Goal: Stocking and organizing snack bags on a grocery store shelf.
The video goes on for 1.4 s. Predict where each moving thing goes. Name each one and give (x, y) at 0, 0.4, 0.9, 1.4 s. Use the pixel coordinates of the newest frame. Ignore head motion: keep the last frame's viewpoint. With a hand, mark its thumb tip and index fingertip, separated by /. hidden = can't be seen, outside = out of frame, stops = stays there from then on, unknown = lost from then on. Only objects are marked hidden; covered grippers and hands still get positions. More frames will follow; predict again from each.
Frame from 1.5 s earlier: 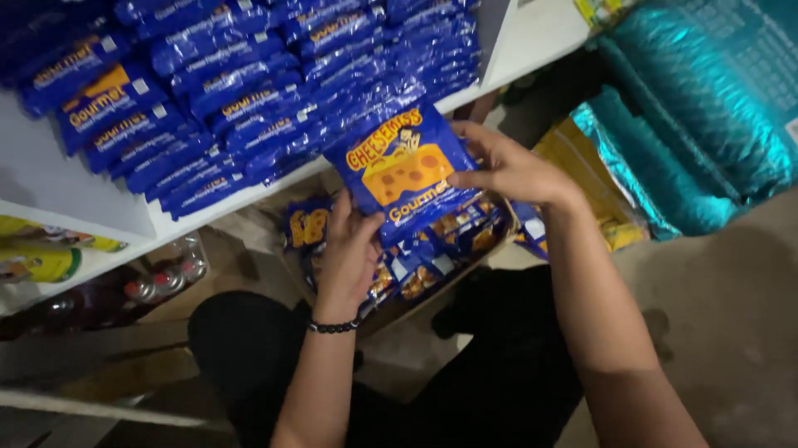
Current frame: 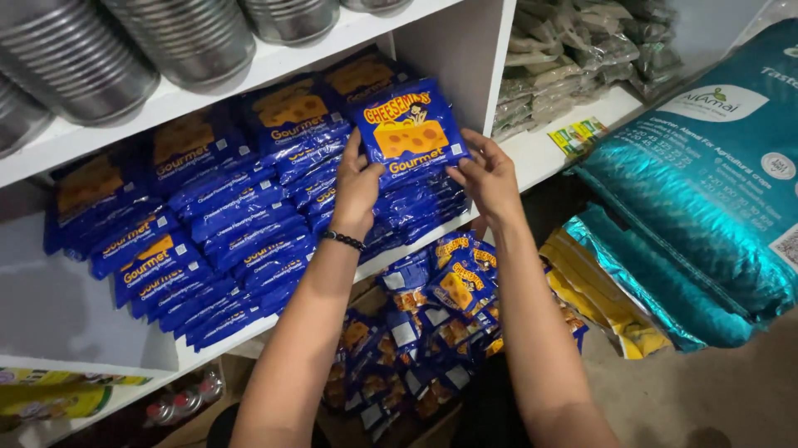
left hand: (384, 167)/(364, 125) (406, 175)/(380, 139) (401, 169)/(400, 156) (400, 171)/(400, 157)
right hand: (462, 161)/(464, 133) (463, 154)/(462, 148) (457, 165)/(453, 153) (445, 167)/(454, 135)

